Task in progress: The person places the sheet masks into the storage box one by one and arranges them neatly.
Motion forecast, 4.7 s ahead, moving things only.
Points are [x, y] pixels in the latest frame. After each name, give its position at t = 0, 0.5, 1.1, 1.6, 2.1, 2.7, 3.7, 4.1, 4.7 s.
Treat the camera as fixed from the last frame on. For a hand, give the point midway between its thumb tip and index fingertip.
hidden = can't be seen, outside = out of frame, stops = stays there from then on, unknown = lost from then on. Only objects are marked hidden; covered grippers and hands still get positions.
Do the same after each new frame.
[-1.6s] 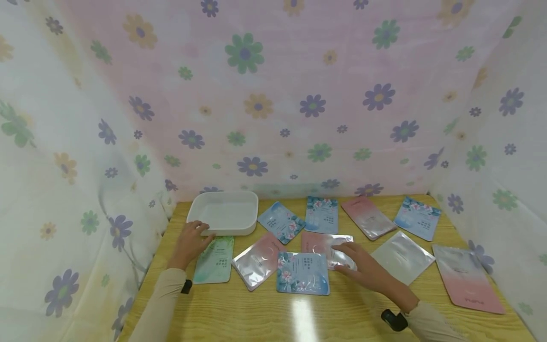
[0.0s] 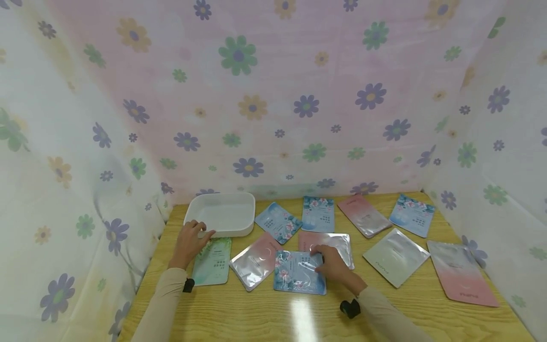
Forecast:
blue floral sheet mask: [299, 272] [297, 273] [296, 268] [292, 250] [282, 230] [261, 209] [229, 208] [224, 213] [224, 215]
right hand: [319, 265] [320, 263] [320, 255] [317, 240] [307, 221] [285, 200] [251, 197] [240, 200] [240, 204]

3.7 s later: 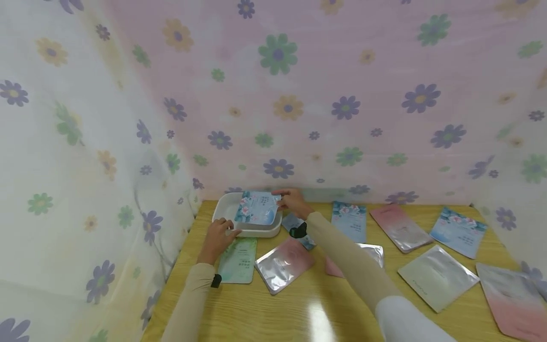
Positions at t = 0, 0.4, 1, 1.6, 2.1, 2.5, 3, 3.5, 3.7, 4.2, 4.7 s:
right hand: [279, 199] [268, 201] [268, 205] [271, 204] [286, 209] [293, 217] [301, 231] [304, 239] [305, 243] [305, 248] [305, 255]

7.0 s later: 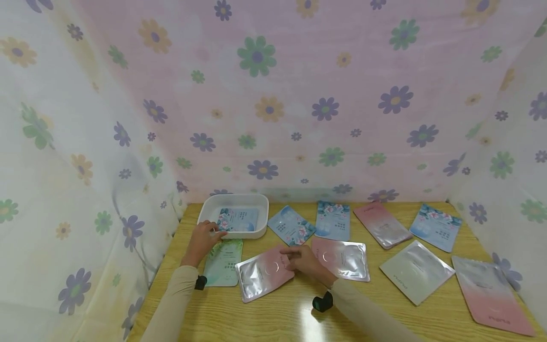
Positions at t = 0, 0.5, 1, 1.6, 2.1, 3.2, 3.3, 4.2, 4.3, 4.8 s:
pink and silver sheet mask: [266, 273] [269, 268] [272, 255] [270, 240] [266, 223] [248, 208] [247, 208] [239, 213] stops
right hand: [289, 260] [293, 255] [298, 243] [296, 229] [294, 215] [273, 204] [271, 204] [259, 206] [259, 207] [258, 218]

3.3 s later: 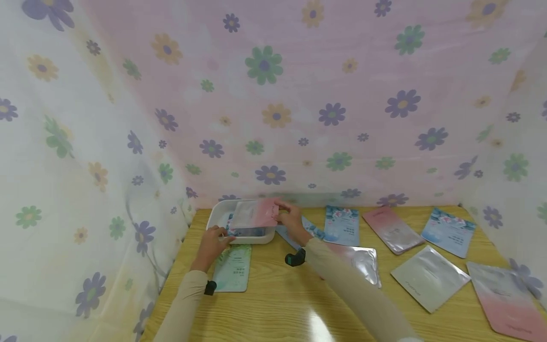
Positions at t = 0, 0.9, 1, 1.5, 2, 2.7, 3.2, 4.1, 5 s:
pink and silver sheet mask: [256, 213] [248, 218] [247, 219] [247, 221] stops
right hand: [279, 209] [267, 211] [267, 212] [266, 223] [263, 220] [261, 246] [260, 266] [247, 282] [252, 280]

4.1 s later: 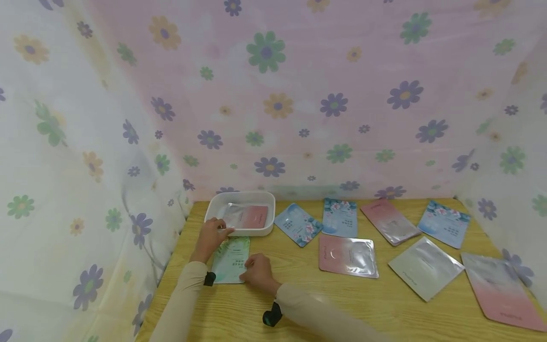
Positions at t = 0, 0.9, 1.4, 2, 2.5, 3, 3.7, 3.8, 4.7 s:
green sheet mask: [231, 260] [232, 263] [242, 264] [255, 263] [265, 261] [271, 261] [276, 254] [276, 252] [271, 230]
right hand: [247, 274] [251, 272] [261, 271] [270, 265] [284, 260] [290, 259] [297, 246] [297, 245] [296, 221]

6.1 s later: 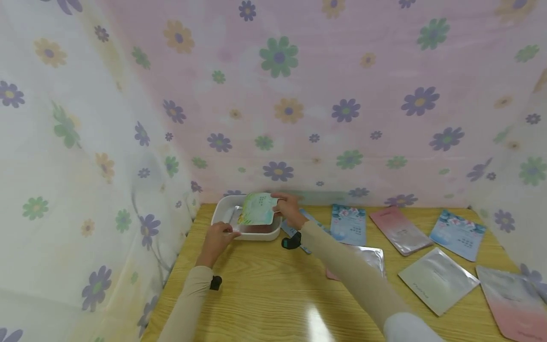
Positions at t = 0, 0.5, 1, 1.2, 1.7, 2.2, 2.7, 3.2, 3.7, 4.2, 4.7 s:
green sheet mask: [257, 209] [254, 215] [250, 221] stops
right hand: [278, 201] [272, 209] [272, 213] [276, 215] [292, 213] [321, 223] [349, 234] [369, 245] [388, 254] [385, 262] [380, 269]

